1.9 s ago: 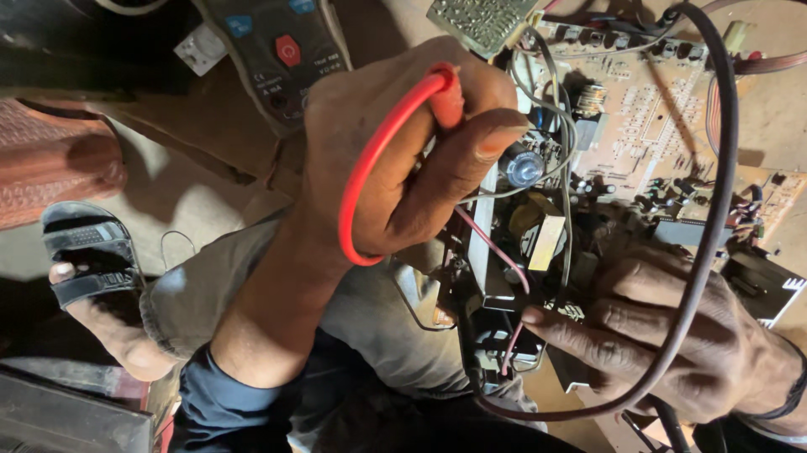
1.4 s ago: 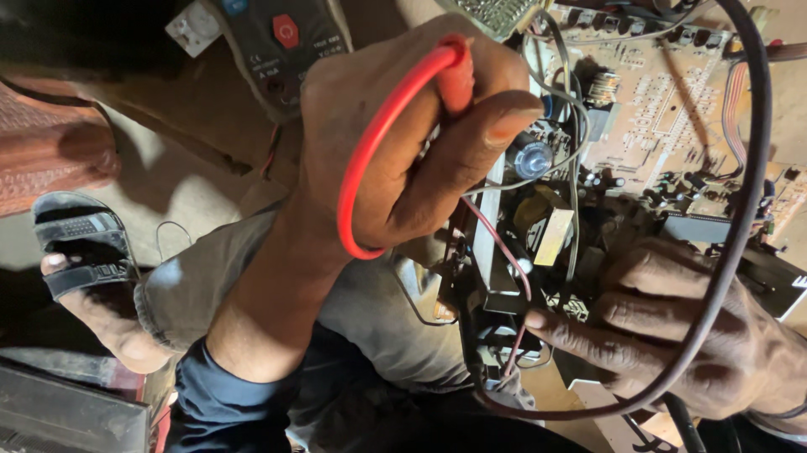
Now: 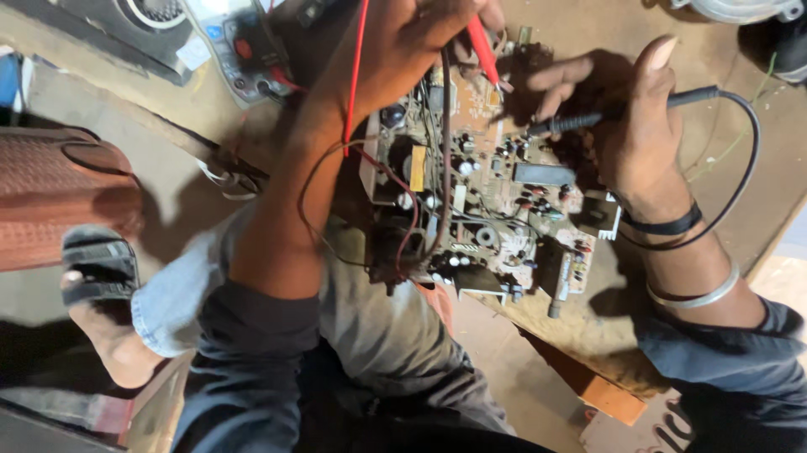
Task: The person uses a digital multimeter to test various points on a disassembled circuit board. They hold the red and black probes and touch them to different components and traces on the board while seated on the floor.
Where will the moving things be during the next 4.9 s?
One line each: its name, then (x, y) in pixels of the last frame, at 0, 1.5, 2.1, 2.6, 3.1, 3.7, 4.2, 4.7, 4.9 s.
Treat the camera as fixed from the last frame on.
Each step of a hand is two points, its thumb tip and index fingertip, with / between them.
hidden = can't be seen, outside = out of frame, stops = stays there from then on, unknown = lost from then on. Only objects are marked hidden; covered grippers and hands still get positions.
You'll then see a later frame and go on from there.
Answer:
red multimeter probe: (479, 40) hidden (479, 54) (479, 55) (480, 55) (473, 22) (483, 22) outside outside
black multimeter probe: (620, 112) (612, 83) (615, 82) (616, 84) (608, 92) (672, 93) (664, 120) (621, 140) (619, 136)
right hand: (685, 70)/(543, 99) (597, 77)/(568, 72) (593, 83)/(561, 76) (590, 84)/(560, 78) (588, 90)/(549, 88) (651, 83)/(603, 79) (626, 117)/(594, 121) (583, 144)/(556, 147) (583, 143)/(555, 145)

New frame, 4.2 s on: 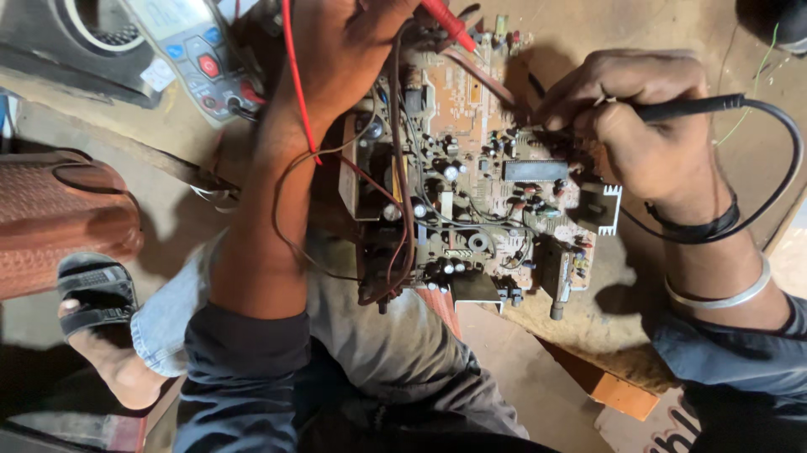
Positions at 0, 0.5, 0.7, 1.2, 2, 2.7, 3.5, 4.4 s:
red multimeter probe: (444, 18) outside outside outside outside outside outside (367, 14)
black multimeter probe: (649, 112) (603, 137) (602, 132) (595, 134) (594, 127) (617, 118) (583, 109) (556, 108)
right hand: (607, 111)/(573, 117) (562, 144)/(534, 148) (563, 141)/(534, 144) (557, 143)/(529, 146) (552, 138)/(532, 140) (577, 114)/(543, 124) (534, 103)/(539, 74) (525, 105)/(524, 87)

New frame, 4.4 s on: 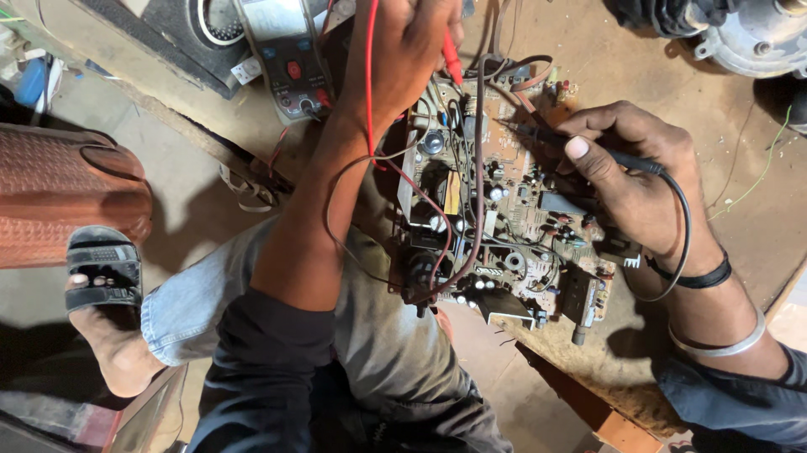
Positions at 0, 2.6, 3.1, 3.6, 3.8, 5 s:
red multimeter probe: (448, 48) (435, 59) (435, 102) (446, 103) (445, 102) (434, 120)
black multimeter probe: (599, 151) (623, 179) (617, 179) (621, 178) (622, 177) (632, 178)
left hand: outside/(452, 18) outside/(418, 25) (473, 12)/(458, 44) (505, 26)/(482, 54) (502, 30)/(473, 51) (478, 35)/(483, 50)
right hand: (573, 145)/(571, 130) (608, 166)/(585, 167) (602, 170)/(584, 171) (602, 170)/(583, 169) (602, 168)/(585, 168) (603, 174)/(589, 175)

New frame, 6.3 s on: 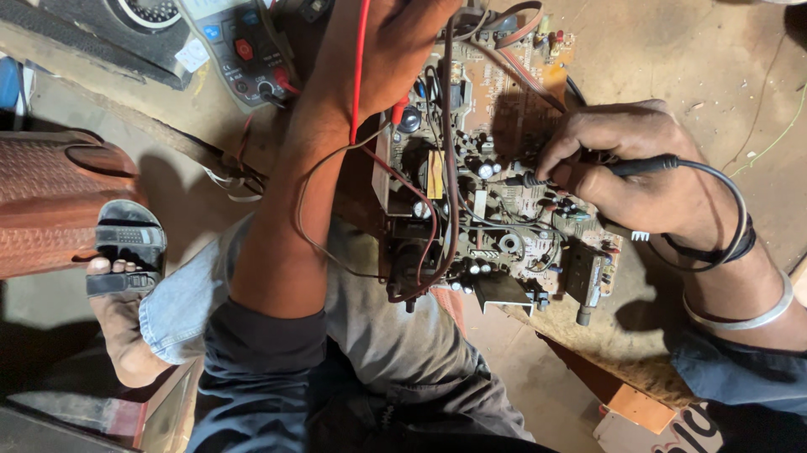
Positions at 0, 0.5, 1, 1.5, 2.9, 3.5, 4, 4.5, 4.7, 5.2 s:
black multimeter probe: (605, 171) (601, 171) (606, 169) (614, 146) (612, 147) (611, 148) stops
left hand: (442, 4)/(467, 1) (431, 24)/(469, 0) (419, 25)/outside (420, 26)/outside (429, 28)/(473, 0) (425, 23)/outside (415, 25)/(467, 4) (406, 14)/outside (405, 17)/outside unknown
right hand: (577, 172)/(554, 170) (569, 167)/(552, 162) (576, 163)/(557, 160) (591, 136)/(573, 140) (593, 138)/(571, 136) (581, 139)/(569, 138) (580, 139)/(568, 138) (582, 137)/(569, 129) stops

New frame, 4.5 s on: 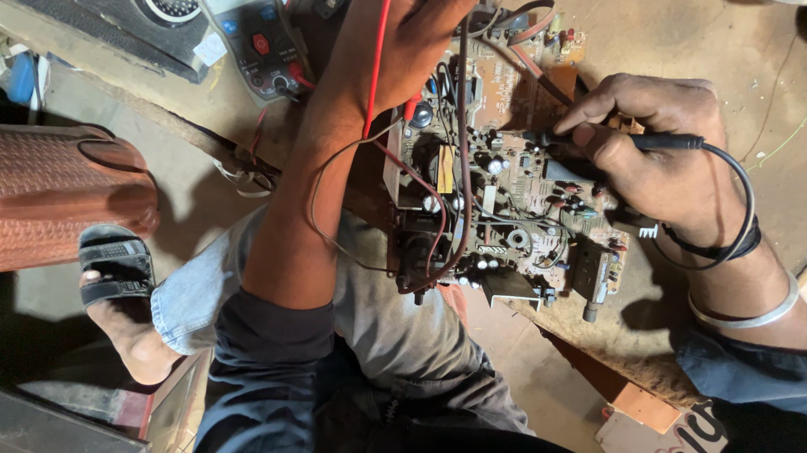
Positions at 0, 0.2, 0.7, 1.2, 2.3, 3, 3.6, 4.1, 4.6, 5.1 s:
right hand: (592, 132)/(579, 125) (587, 130)/(577, 127) (591, 130)/(577, 125) (591, 128)/(576, 126) (581, 135)/(565, 130) (577, 137)/(560, 133) (574, 137)/(557, 136) (577, 140)/(559, 138) (582, 138)/(558, 140) (603, 136)/(569, 135)

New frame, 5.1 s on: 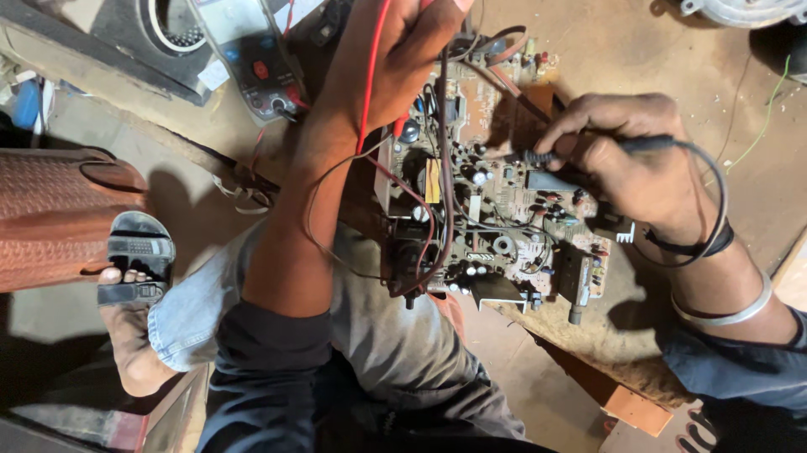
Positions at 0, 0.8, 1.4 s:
left hand: (442, 11)/(446, 15) (455, 5)/(433, 22) (448, 5)/(426, 27)
right hand: (584, 145)/(553, 145) (571, 129)/(546, 127) (568, 130)/(546, 124)

